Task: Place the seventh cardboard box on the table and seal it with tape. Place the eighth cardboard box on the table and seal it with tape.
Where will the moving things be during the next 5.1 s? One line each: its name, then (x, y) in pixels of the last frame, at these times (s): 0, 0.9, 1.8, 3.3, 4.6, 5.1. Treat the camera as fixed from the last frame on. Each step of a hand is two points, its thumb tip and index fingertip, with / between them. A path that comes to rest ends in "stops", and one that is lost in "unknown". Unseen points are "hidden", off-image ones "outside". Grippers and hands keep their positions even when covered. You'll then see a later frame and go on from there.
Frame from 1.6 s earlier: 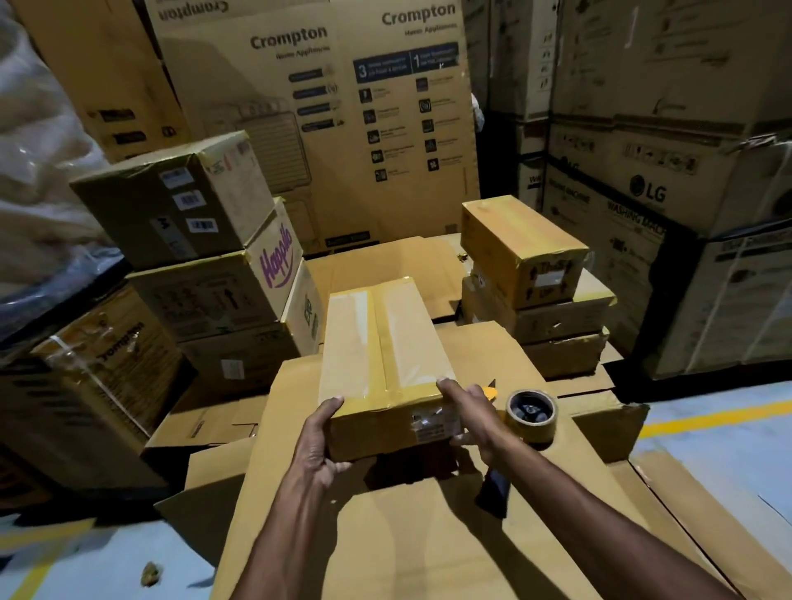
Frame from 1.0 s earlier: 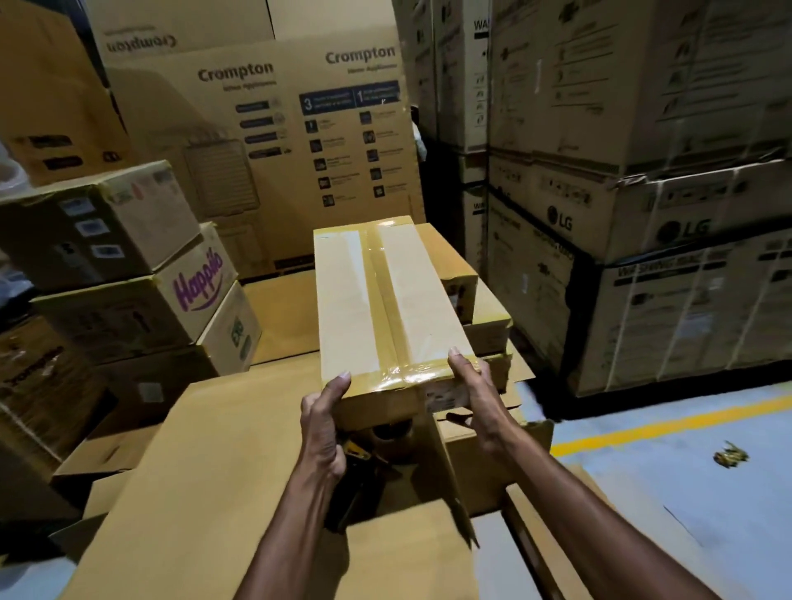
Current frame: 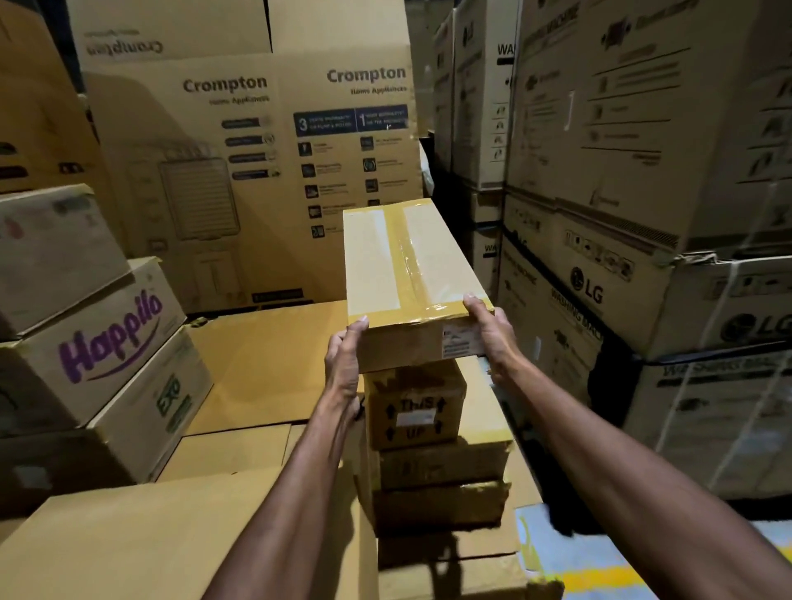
pale cardboard box with yellow tape: (410, 282) (402, 318) (386, 312) stops
left hand: (367, 317)/(366, 331) (365, 341)/(358, 361) outside outside outside outside
right hand: (467, 295)/(470, 311) (462, 325)/(473, 338) outside outside outside outside

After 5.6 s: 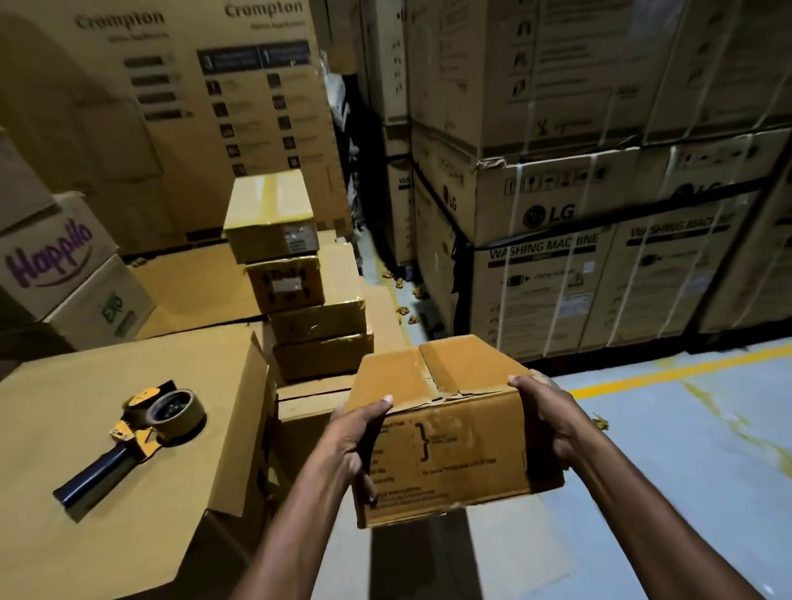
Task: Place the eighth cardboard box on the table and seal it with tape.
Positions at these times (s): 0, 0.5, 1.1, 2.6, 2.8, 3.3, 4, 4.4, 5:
wide orange-brown cardboard box: (448, 428) (330, 359) (1, 356) outside outside outside outside (54, 421) (75, 429)
orange and black tape dispenser: (142, 433) (142, 433) (142, 433) (163, 428) (163, 428) (161, 404) (82, 354) (133, 307) (102, 305)
left hand: (397, 402)/(371, 404) (247, 442)/(176, 398) outside outside outside outside outside outside outside
right hand: (508, 375)/(514, 374) (436, 412)/(456, 369) (50, 446)/(140, 374) (61, 476)/(101, 481) (56, 460)/(63, 472) (76, 423)/(69, 427) outside (64, 343)/(81, 348) (23, 346)/(26, 349)

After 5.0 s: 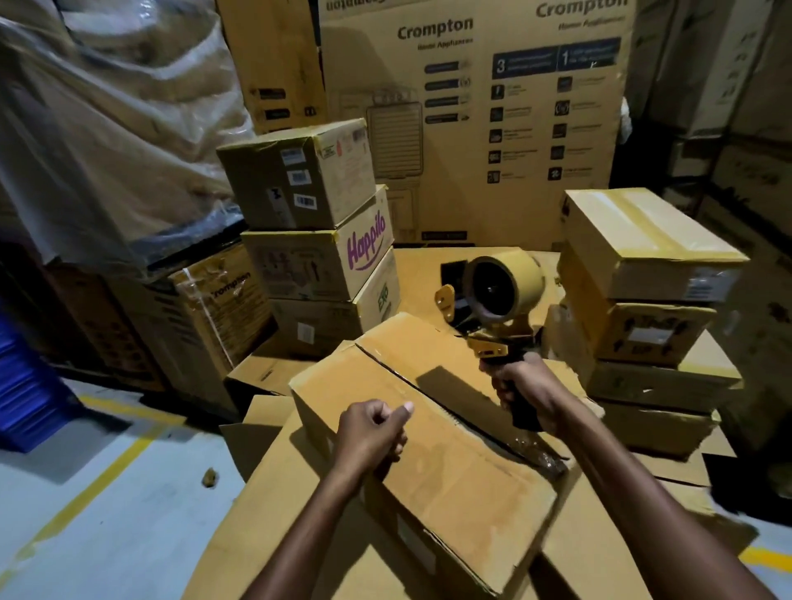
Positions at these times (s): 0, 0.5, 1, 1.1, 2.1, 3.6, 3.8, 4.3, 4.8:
orange and black tape dispenser: (497, 324) (410, 321) (387, 329) (392, 324) (394, 344) (417, 366) (417, 365) (464, 391) (457, 390)
left hand: (411, 406)/(395, 432) (364, 333)/(389, 360) (349, 337)/(347, 336) (350, 326)/(345, 331) (352, 340)/(359, 350) (378, 359)/(385, 340) (375, 368)/(383, 345) (379, 362)/(386, 346) (407, 391)/(420, 379)
right hand: (484, 370)/(485, 374) (407, 360)/(411, 364) (381, 363)/(385, 368) (385, 361)/(390, 366) (394, 371)/(404, 382) (417, 393)/(432, 408) (416, 398)/(430, 410) (483, 433)/(495, 443) (478, 433)/(486, 444)

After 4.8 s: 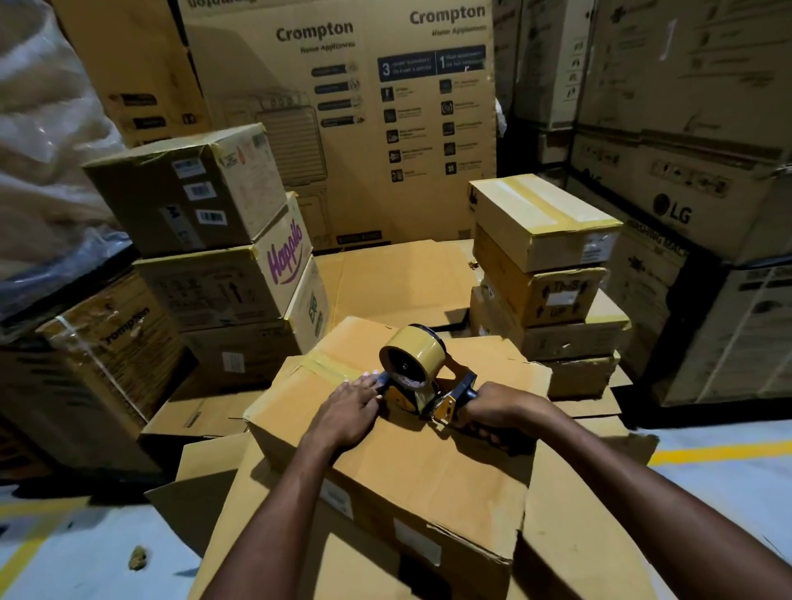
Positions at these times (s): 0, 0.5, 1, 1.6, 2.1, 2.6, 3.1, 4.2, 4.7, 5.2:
wide orange-brown cardboard box: (402, 445) (404, 445) (369, 429) (361, 427) (377, 429) (384, 424) (382, 420) (345, 437) stops
orange and black tape dispenser: (424, 381) (483, 398) (426, 380) (463, 393) (476, 403) (497, 420) (493, 436) (544, 472) (536, 468) (536, 468)
left hand: (373, 394)/(381, 380) (379, 394)/(383, 376) (377, 395)/(384, 376) (368, 394)/(375, 379) (473, 453)/(455, 418) (462, 455)/(449, 401) (460, 449)/(445, 395) (343, 489)/(371, 427) (355, 505)/(360, 429) (352, 483)/(349, 440)
right hand: (455, 416)/(464, 425) (519, 444)/(524, 450) (450, 423)/(453, 430) (511, 444)/(516, 451) (528, 463)/(537, 469) (555, 484)/(560, 491) (549, 501)/(549, 509) (507, 485)/(513, 500) (469, 515)/(462, 571) (389, 468)/(393, 436)

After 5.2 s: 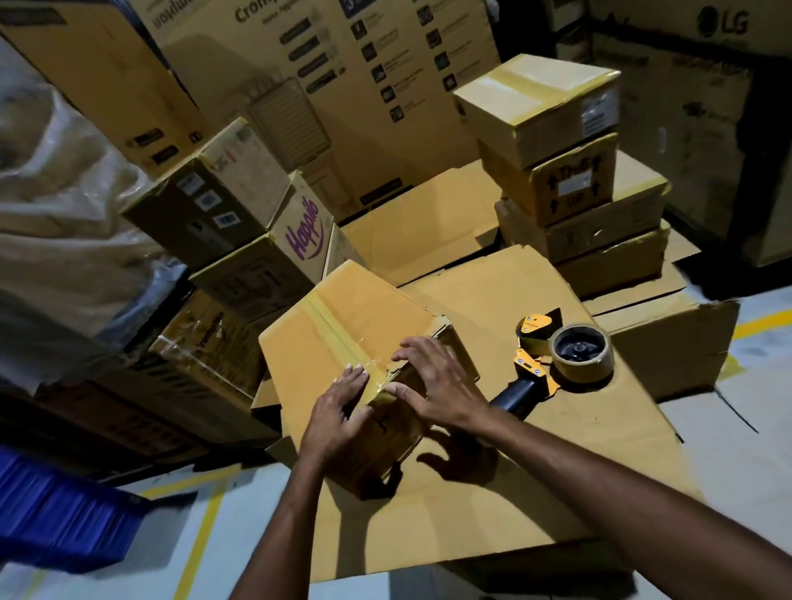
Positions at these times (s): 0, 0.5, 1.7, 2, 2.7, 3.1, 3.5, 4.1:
left hand: (368, 403)/(366, 371) (361, 381)/(366, 374) (348, 355)/(347, 335) (332, 348)/(329, 333) (323, 317)/(316, 307) (319, 307)/(310, 297) (318, 299)/(309, 287) (336, 326)/(329, 311)
right hand: (391, 384)/(394, 359) (382, 388)/(388, 364) (363, 358)/(377, 328) (347, 333)/(366, 304) (336, 327)/(358, 296) (326, 317)/(351, 287) (331, 316)/(352, 288) (343, 356)/(351, 322)

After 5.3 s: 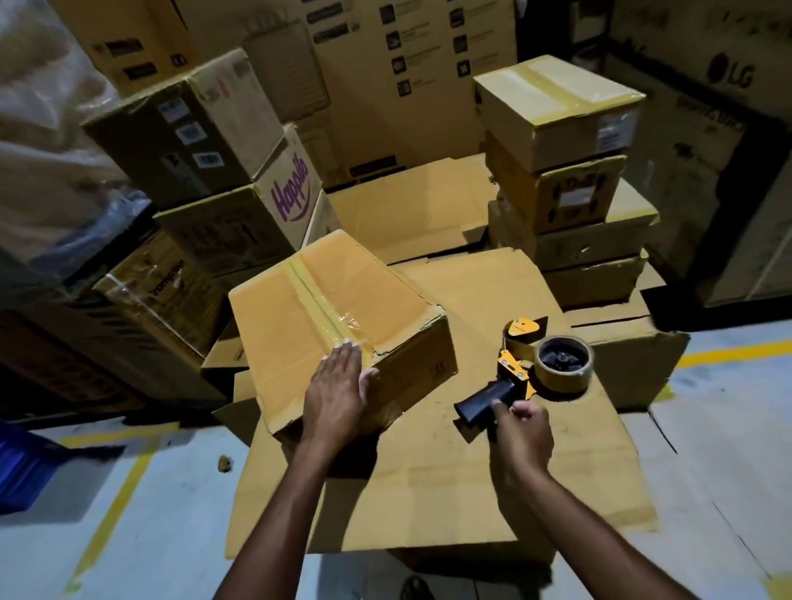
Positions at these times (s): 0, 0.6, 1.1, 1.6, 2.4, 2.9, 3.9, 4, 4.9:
wide orange-brown cardboard box: (339, 334) (338, 345) (333, 353) (358, 313) (345, 333) stops
orange and black tape dispenser: (530, 369) (531, 363) (555, 351) (519, 297) (367, 269) (329, 288) (315, 301) (313, 304) (322, 314)
left hand: (369, 368)/(353, 346) (446, 338)/(399, 314) (453, 324)/(430, 316) (433, 350)/(415, 336) (318, 354)/(301, 325) (272, 319)/(294, 332) (246, 325)/(248, 333) (248, 326)/(251, 335) (257, 335)/(266, 340)
right hand: (499, 405)/(507, 407) (484, 367)/(483, 373) (515, 365)/(529, 374) (483, 330)/(498, 344) (334, 321)/(344, 326) (309, 330)/(320, 333) (305, 338)/(321, 340) (307, 339)/(315, 340) (319, 347)/(328, 349)

